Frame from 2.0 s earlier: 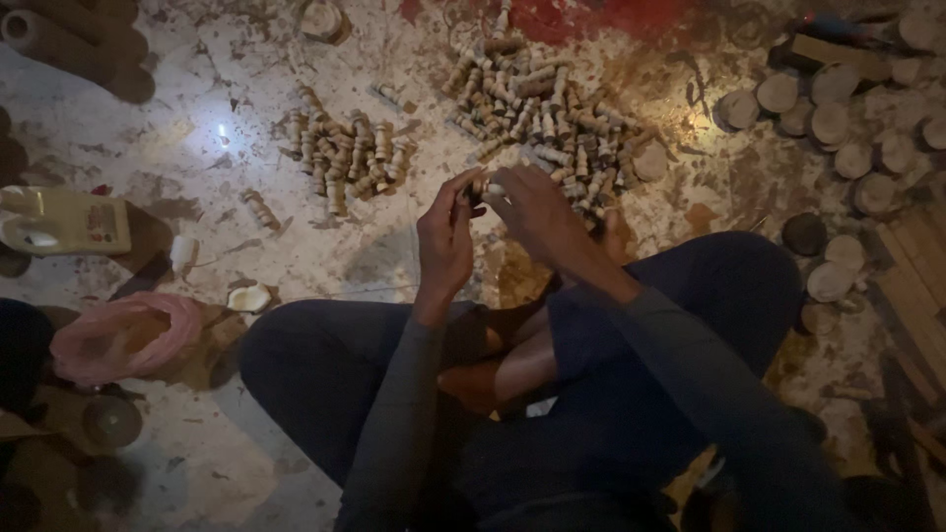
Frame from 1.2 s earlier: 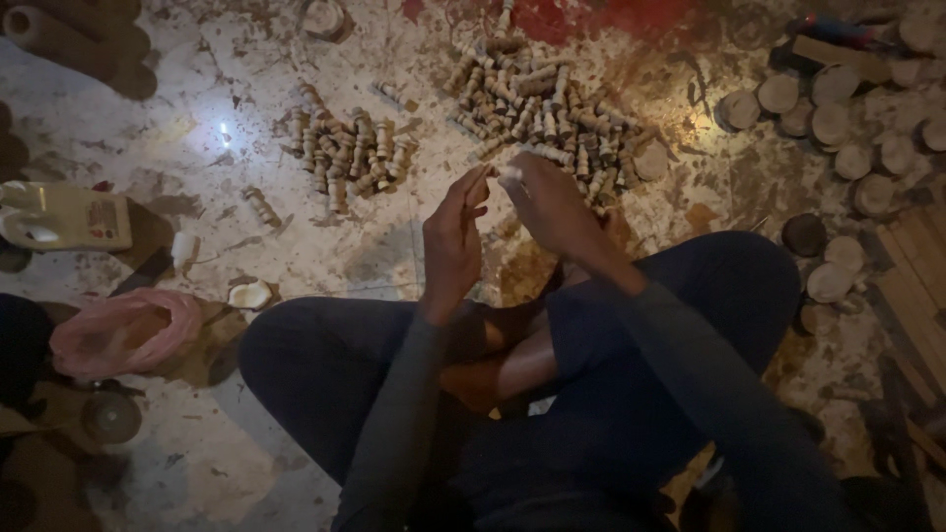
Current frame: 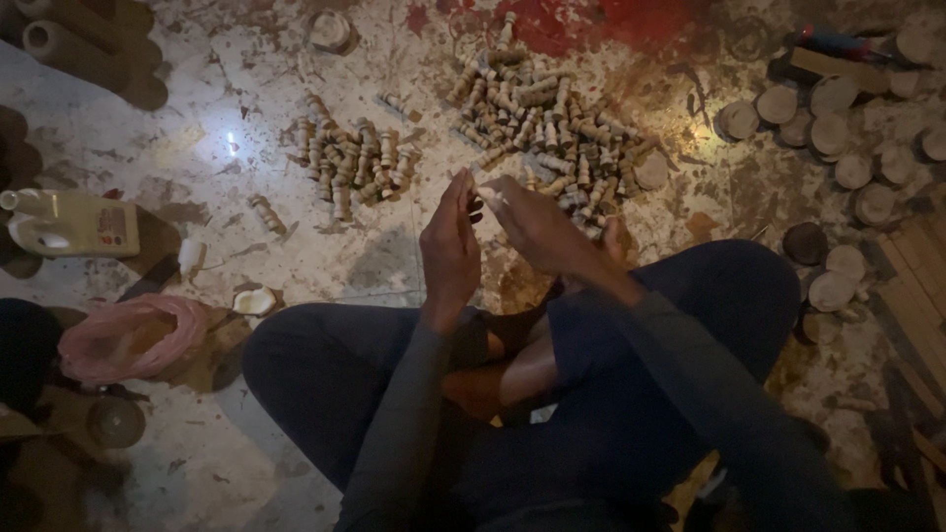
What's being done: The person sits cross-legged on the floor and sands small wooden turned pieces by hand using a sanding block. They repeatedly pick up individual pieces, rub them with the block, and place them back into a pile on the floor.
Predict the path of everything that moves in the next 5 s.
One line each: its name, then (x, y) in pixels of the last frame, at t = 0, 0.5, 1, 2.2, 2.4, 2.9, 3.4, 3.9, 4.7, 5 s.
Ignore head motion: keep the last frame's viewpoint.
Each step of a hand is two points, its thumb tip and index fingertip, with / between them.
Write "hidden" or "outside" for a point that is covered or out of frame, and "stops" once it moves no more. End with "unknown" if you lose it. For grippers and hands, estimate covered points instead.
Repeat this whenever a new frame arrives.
small turned wooden spindle: (491, 195) (503, 183) (488, 190) (500, 191) (498, 202) (512, 176) (502, 190) (494, 188) (483, 201) (485, 197)
left hand: (466, 201)/(461, 165) (467, 201)/(468, 171) (451, 197)/(463, 177) (461, 216)/(476, 168) (461, 220)/(470, 166) (473, 202)/(476, 169) (443, 186)/(451, 178) (450, 190)/(457, 177) stops
right hand: (493, 207)/(490, 197) (500, 197)/(508, 186) (495, 200)/(500, 198) (496, 189)/(500, 200) (493, 201)/(492, 210) (514, 170)/(509, 185) (499, 188)/(493, 183) (501, 192)/(502, 197) (488, 205)/(492, 206) (487, 204)/(492, 205)

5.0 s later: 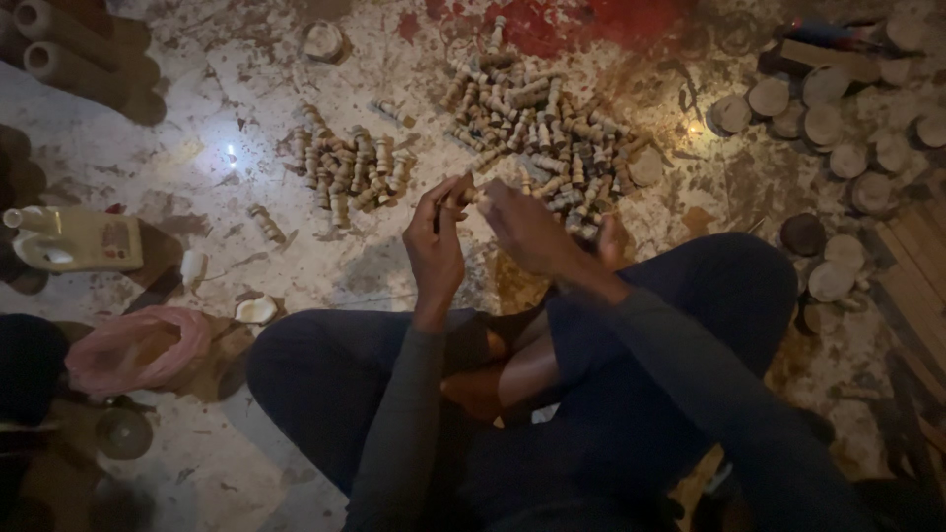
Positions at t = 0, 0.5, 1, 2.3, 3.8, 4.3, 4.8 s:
right hand: (483, 206)/(489, 207) (479, 203)/(489, 202) (481, 207)/(481, 200) (491, 195)/(500, 193) (490, 194)/(499, 190) (482, 197)/(490, 186) (477, 216)/(480, 196)

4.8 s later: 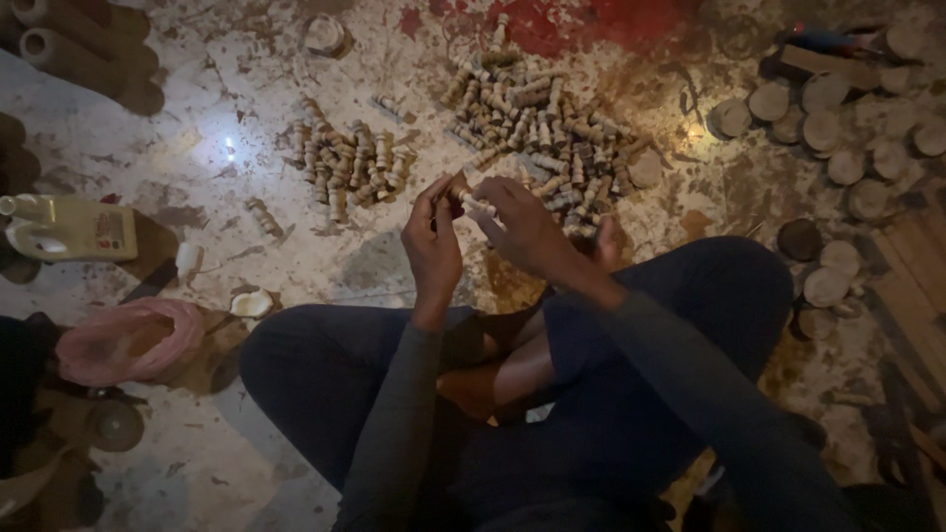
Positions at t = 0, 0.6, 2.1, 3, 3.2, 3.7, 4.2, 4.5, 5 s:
small turned wooden spindle: (479, 205) (484, 201) (493, 198) (490, 202) (494, 199) (498, 189) (491, 189) (488, 193) (500, 187)
reddish-brown sandpaper piece: (457, 192) (459, 187) (462, 190) (473, 190) (475, 187) (478, 173) (456, 183) (455, 183) (471, 196)
left hand: (442, 196)/(448, 175) (449, 198)/(454, 174) (458, 200)/(458, 174) (457, 209)/(468, 171) (457, 213)/(470, 167) (456, 200)/(466, 157) (442, 196)/(443, 162) (443, 195)/(443, 168) (459, 206)/(463, 180)
right hand: (475, 214)/(479, 194) (475, 211)/(483, 187) (488, 204)/(497, 195) (489, 211)/(482, 186) (487, 207)/(482, 187) (490, 187)/(481, 178) (492, 190)/(476, 176) (486, 197)/(482, 188) (494, 193)/(499, 183)

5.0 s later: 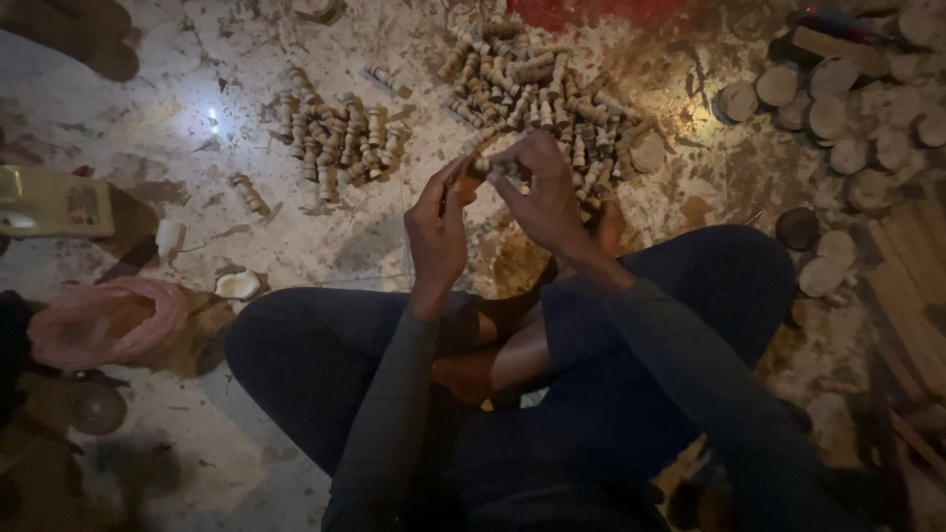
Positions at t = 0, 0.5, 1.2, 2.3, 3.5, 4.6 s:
small turned wooden spindle: (498, 168) (485, 175) (479, 177) (479, 179) (478, 180) (486, 156)
reddish-brown sandpaper piece: (467, 177) (460, 173) (459, 175) (456, 173) (455, 171) (443, 162)
left hand: (455, 187)/(460, 160) (451, 181)/(449, 155) (447, 180)/(449, 157) (444, 181)/(447, 161) (440, 183)/(445, 161) (425, 176)/(426, 152)
right hand: (492, 175)/(497, 164) (484, 175)/(484, 168) (478, 187)/(480, 178) (473, 184)/(476, 174) (473, 195)/(474, 178) (492, 160)/(483, 144)

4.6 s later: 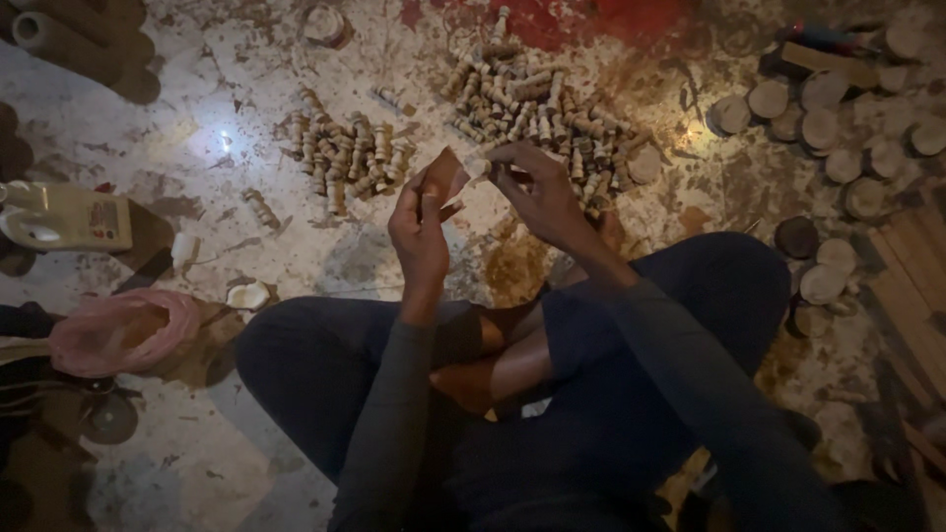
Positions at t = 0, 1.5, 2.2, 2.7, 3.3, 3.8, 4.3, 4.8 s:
small turned wooden spindle: (488, 168) (496, 185) stops
reddish-brown sandpaper piece: (446, 176) (478, 176) (477, 181) (473, 186) (473, 186) (458, 191) (475, 189) (473, 189)
left hand: (428, 189)/(429, 166) (465, 203)/(474, 165) (466, 210)/(472, 167) (466, 210)/(472, 169) (468, 208)/(469, 172) (443, 195)/(446, 166) (466, 202)/(466, 170) (471, 204)/(468, 166)
right hand: (494, 173)/(484, 157) (492, 189)/(497, 186) (492, 186)/(493, 186) stops

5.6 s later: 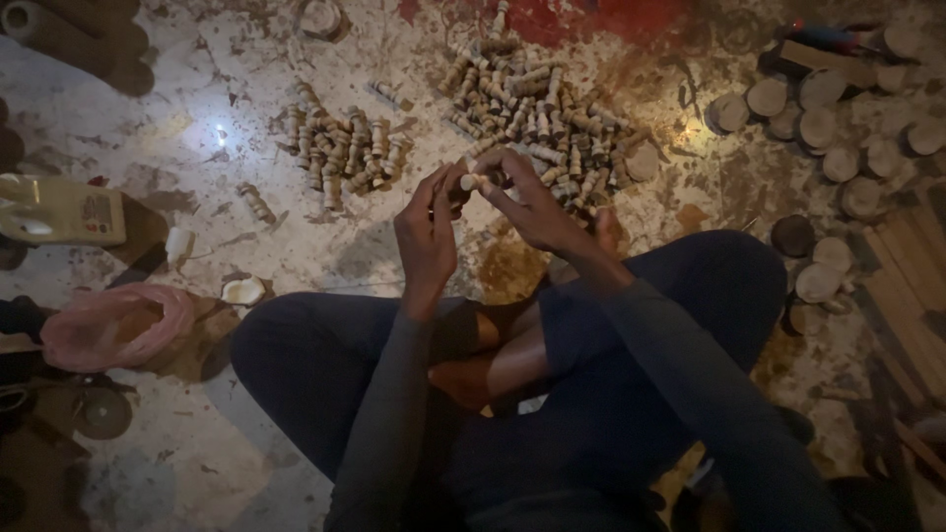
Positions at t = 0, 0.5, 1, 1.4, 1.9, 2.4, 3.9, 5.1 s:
left hand: (443, 187)/(447, 164) (456, 191)/(463, 169) (452, 194)/(463, 174) (456, 195)/(468, 180) (450, 191)/(461, 166) (448, 190)/(464, 177) (441, 188)/(448, 168) (454, 197)/(466, 160)
right hand: (483, 187)/(476, 174) (482, 186)/(489, 178) (480, 186)/(487, 182) (485, 179)/(494, 180) (482, 180)/(488, 177) (476, 184)/(478, 177) (485, 172)/(487, 158) (479, 192)/(477, 189)

